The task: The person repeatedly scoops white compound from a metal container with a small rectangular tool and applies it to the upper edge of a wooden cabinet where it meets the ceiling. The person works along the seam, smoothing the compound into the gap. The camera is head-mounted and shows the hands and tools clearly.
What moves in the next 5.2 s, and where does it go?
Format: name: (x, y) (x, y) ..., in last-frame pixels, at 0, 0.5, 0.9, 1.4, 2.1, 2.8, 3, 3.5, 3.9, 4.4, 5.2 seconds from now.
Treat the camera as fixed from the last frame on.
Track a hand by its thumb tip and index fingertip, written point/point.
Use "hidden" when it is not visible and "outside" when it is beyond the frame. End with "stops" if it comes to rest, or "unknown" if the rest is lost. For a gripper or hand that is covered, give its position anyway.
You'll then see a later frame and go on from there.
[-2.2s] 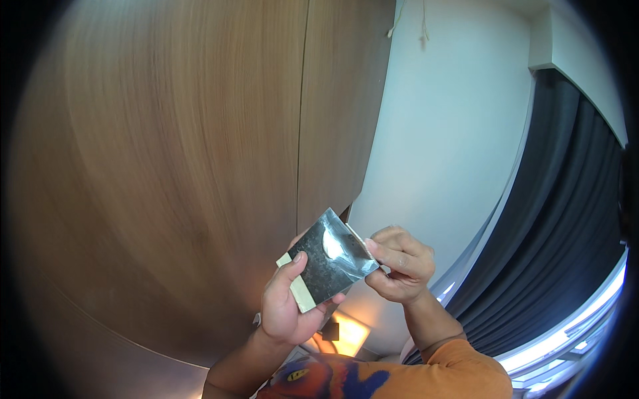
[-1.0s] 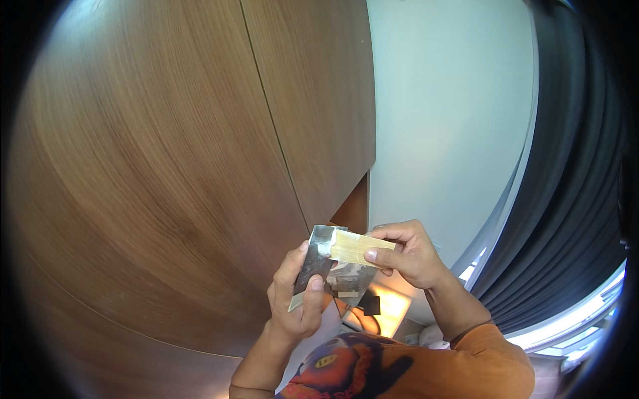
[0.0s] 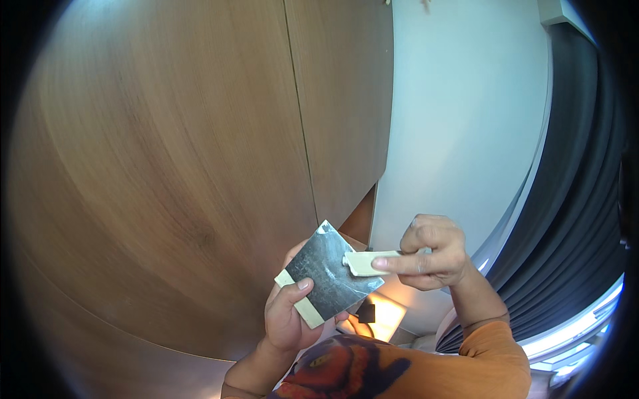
wide metal scraper with cream grip: (329, 273) (317, 270) (322, 270) (305, 274) hidden hidden hidden hidden hidden hidden (299, 314)
small yellow plastic spreader: (371, 263) (394, 243) (368, 269) (391, 48) hidden hidden hidden hidden hidden hidden outside
left hand: (302, 285)/(317, 243) (317, 292)/(291, 259) (329, 286)/(330, 283) (301, 292)/(298, 270) (285, 317)/(273, 297) (283, 320)/(266, 301) (284, 321)/(266, 302) (285, 326)/(265, 307) (286, 329)/(264, 310) (286, 331)/(263, 312) (297, 337)/(275, 311)
right hand: (391, 270)/(380, 262) (406, 249)/(392, 238) (383, 269)/(356, 265) (409, 58)/(392, 49) outside outside outside outside outside outside outside

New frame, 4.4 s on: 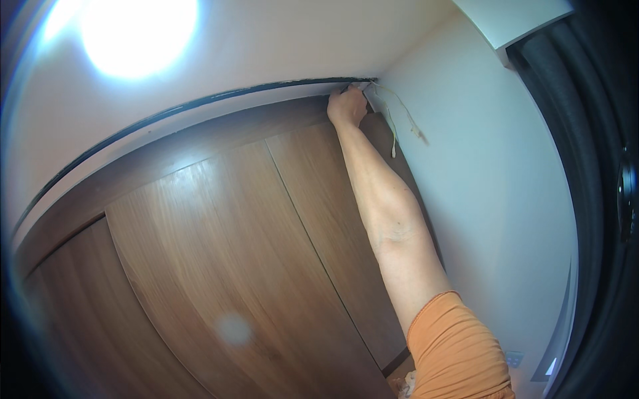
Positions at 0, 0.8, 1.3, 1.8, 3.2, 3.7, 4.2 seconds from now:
small yellow plastic spreader: hidden (344, 172) (384, 370) outside outside outside outside
left hand: outside outside outside/(335, 391) outside/(340, 395) outside outside outside
right hand: (338, 90)/(343, 91) (353, 190)/(347, 167) (391, 388)/(388, 359) outside outside outside outside

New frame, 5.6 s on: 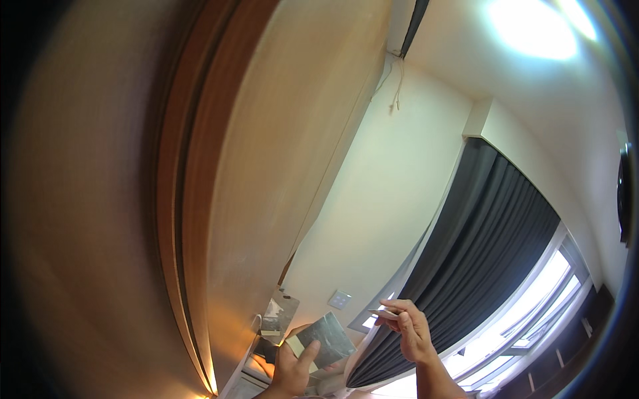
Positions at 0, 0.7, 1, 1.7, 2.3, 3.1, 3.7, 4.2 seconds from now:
wide metal scraper with cream grip: (321, 342) (296, 367) (283, 362) (288, 353) (291, 332) (297, 333) (296, 335) (292, 332)
small yellow plastic spreader: (384, 314) (325, 357) (299, 329) (265, 303) (303, 306) (300, 300) (298, 314) (289, 321)
left hand: (317, 342)/(319, 326) (287, 364)/(292, 360) (275, 361)/(272, 358) (281, 352)/(276, 351) (286, 333)/(280, 331) (291, 333)/(279, 327) (289, 337)/(282, 328) (286, 335)/(277, 330)
right hand: (395, 316)/(380, 309) (336, 361)/(323, 354) (300, 332)/(297, 326) (271, 312)/(268, 310) (314, 304)/(300, 305) (310, 304)/(299, 301) (303, 312)/(296, 315) (301, 332)/(290, 325)

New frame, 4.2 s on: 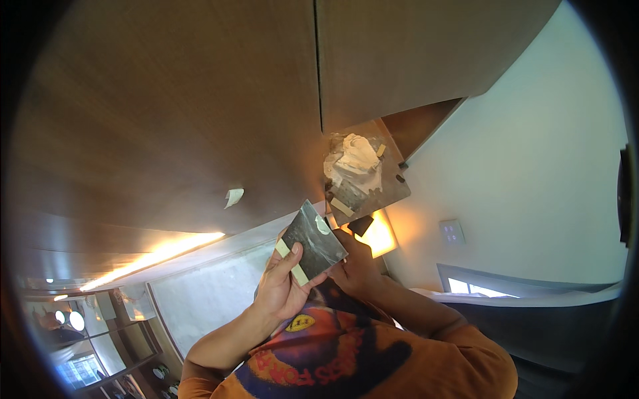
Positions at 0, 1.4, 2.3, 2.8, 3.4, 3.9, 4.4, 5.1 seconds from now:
wide metal scraper with cream grip: (312, 242) (283, 265) (311, 256) (242, 287) (210, 318) (48, 261) (34, 202) (68, 191)
small yellow plastic spreader: (332, 222) (373, 171) (382, 252) (334, 257) (366, 301) hidden (105, 232) hidden
left hand: (293, 243)/(299, 225) (267, 265)/(272, 246) (293, 247)/(321, 208) (218, 278)/(256, 242) (190, 315)/(230, 279) unknown
right hand: (334, 249)/(329, 230) (373, 177)/(371, 176) (369, 276)/(375, 241) (357, 262)/(331, 249) (380, 298)/(364, 279) unknown

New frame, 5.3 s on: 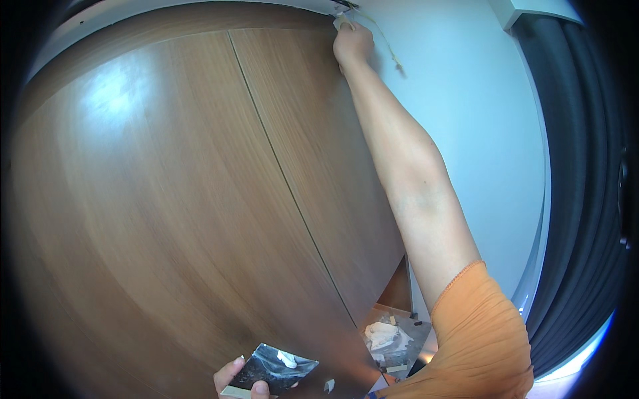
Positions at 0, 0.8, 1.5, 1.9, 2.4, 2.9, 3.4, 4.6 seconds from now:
wide metal scraper with cream grip: (272, 371) (286, 366) (280, 366) (278, 369) (277, 367) (273, 351) (371, 252) (371, 255)
small yellow plastic spreader: (342, 24) hidden hidden hidden hidden (342, 34) (428, 221) (439, 213)
left hand: (265, 379)/(235, 353) (271, 381)/(234, 358) (269, 378)/(230, 354) (267, 382)/(227, 359) (264, 380)/(226, 356) (269, 358)/(238, 326) (343, 257)/(354, 231) (355, 258)/(363, 229)
right hand: (347, 24)/(341, 24) (329, 8)/(336, 4) (306, 2)/outside (331, 14)/(335, 10) (325, 11)/(326, 10) (337, 40)/(337, 28) (431, 229)/(415, 200) (453, 222)/(429, 224)

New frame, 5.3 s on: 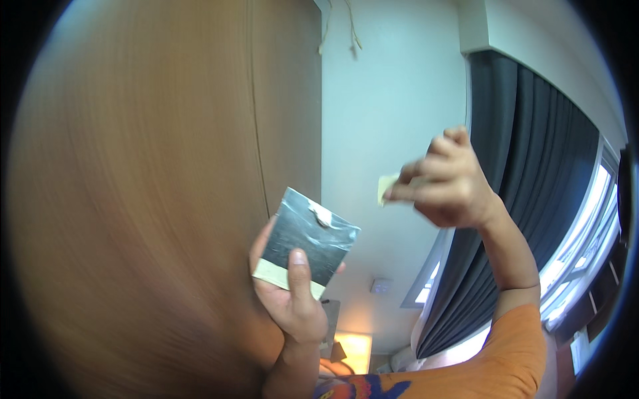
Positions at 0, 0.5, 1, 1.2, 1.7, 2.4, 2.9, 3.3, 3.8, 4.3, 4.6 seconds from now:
wide metal scraper with cream grip: (307, 243) (341, 245) (338, 245) (338, 246) (336, 249) stops
small yellow plastic spreader: (392, 190) (329, 0) hidden hidden hidden outside (338, 3) (357, 29) (385, 75) (379, 235) (375, 227)
left hand: (295, 250)/(280, 221) (338, 246)/(332, 228) (336, 247)/(330, 231) (336, 248)/(330, 232) (333, 249)/(327, 232) (331, 253)/(322, 235) (332, 255)/(321, 236) (331, 254)/(321, 236) (333, 249)/(327, 229) (316, 254)/(323, 231) (318, 252)/(322, 228)
right hand: (414, 193)/(401, 192) (325, 4)/outside outside outside outside outside outside outside (382, 85)/(376, 67) (396, 248)/(380, 234) (400, 235)/(373, 232)

